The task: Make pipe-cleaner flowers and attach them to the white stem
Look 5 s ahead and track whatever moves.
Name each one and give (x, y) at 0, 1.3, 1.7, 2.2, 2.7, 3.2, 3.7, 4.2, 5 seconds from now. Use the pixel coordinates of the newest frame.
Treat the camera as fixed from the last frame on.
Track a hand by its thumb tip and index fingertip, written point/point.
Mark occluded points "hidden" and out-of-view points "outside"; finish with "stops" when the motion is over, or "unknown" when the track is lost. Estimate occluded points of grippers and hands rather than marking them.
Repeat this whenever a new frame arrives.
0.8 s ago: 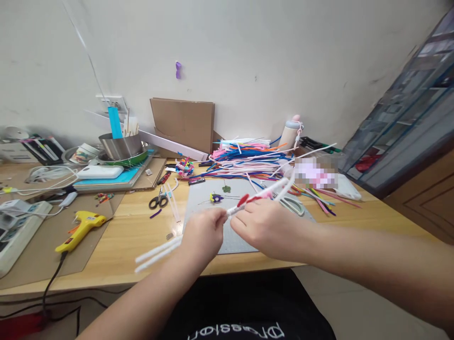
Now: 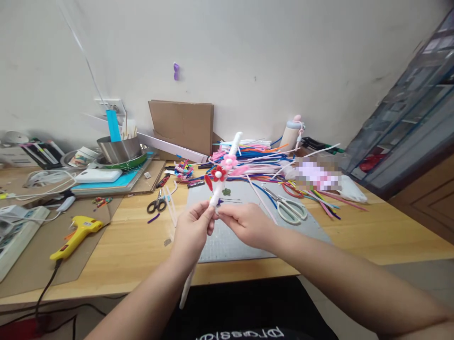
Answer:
purple pipe-cleaner flower: (219, 201) (229, 191) (235, 184) (230, 197) (225, 203) (225, 204) (224, 201) (223, 202) (218, 203)
right hand: (223, 216)/(223, 224) (228, 190)/(230, 190) (236, 182)/(234, 185) (230, 194)/(225, 194) (227, 200)/(224, 200) (226, 204)/(219, 203) (224, 200)/(220, 199) (223, 199)/(218, 195) (219, 205)/(217, 199)

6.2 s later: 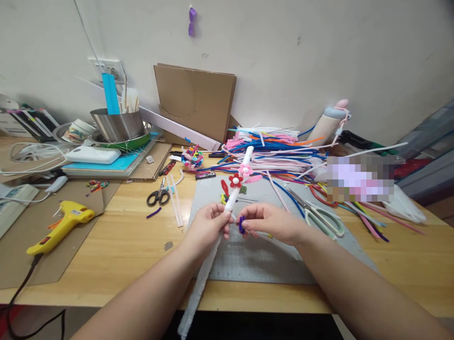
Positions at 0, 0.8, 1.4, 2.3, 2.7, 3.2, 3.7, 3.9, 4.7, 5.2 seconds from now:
purple pipe-cleaner flower: (242, 225) (279, 261) (273, 262) (277, 265) (276, 264) (276, 265) (277, 265) (274, 265) (237, 202) (238, 201)
right hand: (241, 226)/(239, 228) (278, 263)/(277, 265) (278, 263)/(277, 268) (279, 264)/(278, 261) (278, 264)/(278, 260) (276, 268)/(277, 262) (278, 265)/(278, 261) (273, 267)/(273, 263) (235, 203)/(237, 198) (236, 200)/(238, 195)

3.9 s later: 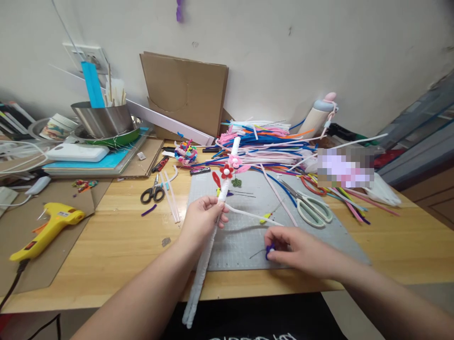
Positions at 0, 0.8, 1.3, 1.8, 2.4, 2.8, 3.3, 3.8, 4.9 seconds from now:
white pipe-cleaner stem with pink and red flowers: (219, 206) (222, 207) (227, 209) stops
purple pipe-cleaner flower: (270, 252) (233, 194) (234, 193) stops
left hand: (229, 203)/(227, 206) (231, 200)/(228, 201) (237, 206)/(233, 204) (237, 206)/(234, 204) (239, 205)/(236, 203) (234, 204)/(232, 205) (233, 206)/(230, 206) (237, 204)/(231, 206) (237, 204)/(231, 205)
right hand: (269, 254)/(269, 250) (231, 196)/(233, 190) (232, 193)/(234, 188) (234, 196)/(235, 194) (237, 190)/(235, 191) (237, 193)/(235, 194) (234, 195)/(235, 196) (234, 195)/(235, 196) (237, 190)/(234, 192)

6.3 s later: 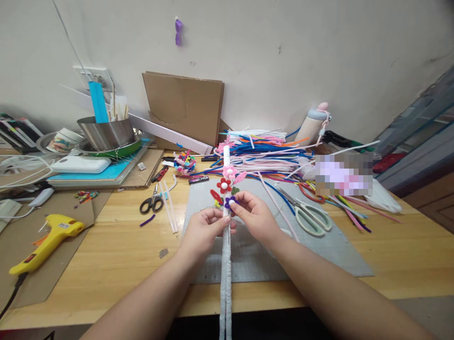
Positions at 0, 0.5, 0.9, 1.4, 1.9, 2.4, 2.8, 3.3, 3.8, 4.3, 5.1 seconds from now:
white pipe-cleaner stem with pink and red flowers: (226, 220) (227, 220) (222, 217) (219, 217) (244, 231) (263, 260) (263, 255) (270, 256) (270, 257) (271, 255) (273, 259)
purple pipe-cleaner flower: (231, 203) (230, 203) (226, 199) (225, 198) (261, 216) (283, 234) (281, 233) (285, 233) (283, 236) (285, 232) (289, 233)
left hand: (234, 217)/(229, 218) (234, 217)/(229, 219) (229, 213)/(225, 214) (227, 211)/(222, 213) (254, 229)/(246, 232) (277, 250)/(273, 258) (279, 251)/(271, 255) (279, 252)/(276, 257) (291, 255)/(281, 259) (289, 254)/(281, 257) (282, 248)/(283, 262)
right hand: (231, 204)/(232, 204) (231, 205)/(232, 204) (233, 204)/(231, 209) (239, 219)/(237, 222) (301, 262)/(308, 280) (308, 263)/(293, 241) (299, 240)/(294, 227) (289, 237)/(288, 231) (287, 238)/(291, 235) (288, 233)/(289, 232) (292, 233)/(292, 230)

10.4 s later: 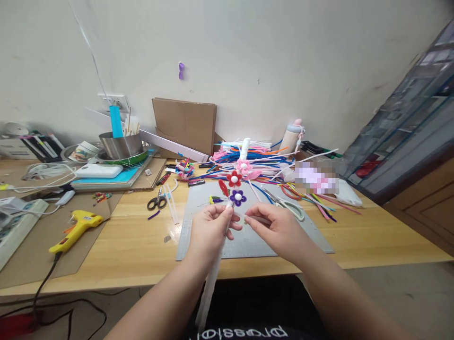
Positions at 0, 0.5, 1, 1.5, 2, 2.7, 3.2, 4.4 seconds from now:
white pipe-cleaner stem with pink and red flowers: (228, 211) (248, 220) (284, 264) (237, 216) (236, 218) (243, 227) (262, 245) (235, 209)
purple pipe-cleaner flower: (238, 197) (257, 229) (287, 279) (248, 209) (245, 207) (254, 216) (270, 229) (249, 207)
left hand: (236, 207)/(234, 213) (243, 222)/(242, 234) (258, 262)/(259, 273) (242, 218)/(234, 228) (242, 221)/(236, 227) (247, 233)/(244, 243) (264, 249)/(267, 257) (232, 215)/(233, 220)
right hand: (250, 218)/(248, 222) (265, 221)/(273, 232) (253, 230)/(257, 228) (248, 222)/(245, 230) (243, 223)/(232, 222) (249, 223)/(244, 224) (241, 247)/(236, 249) (243, 228)/(244, 230)

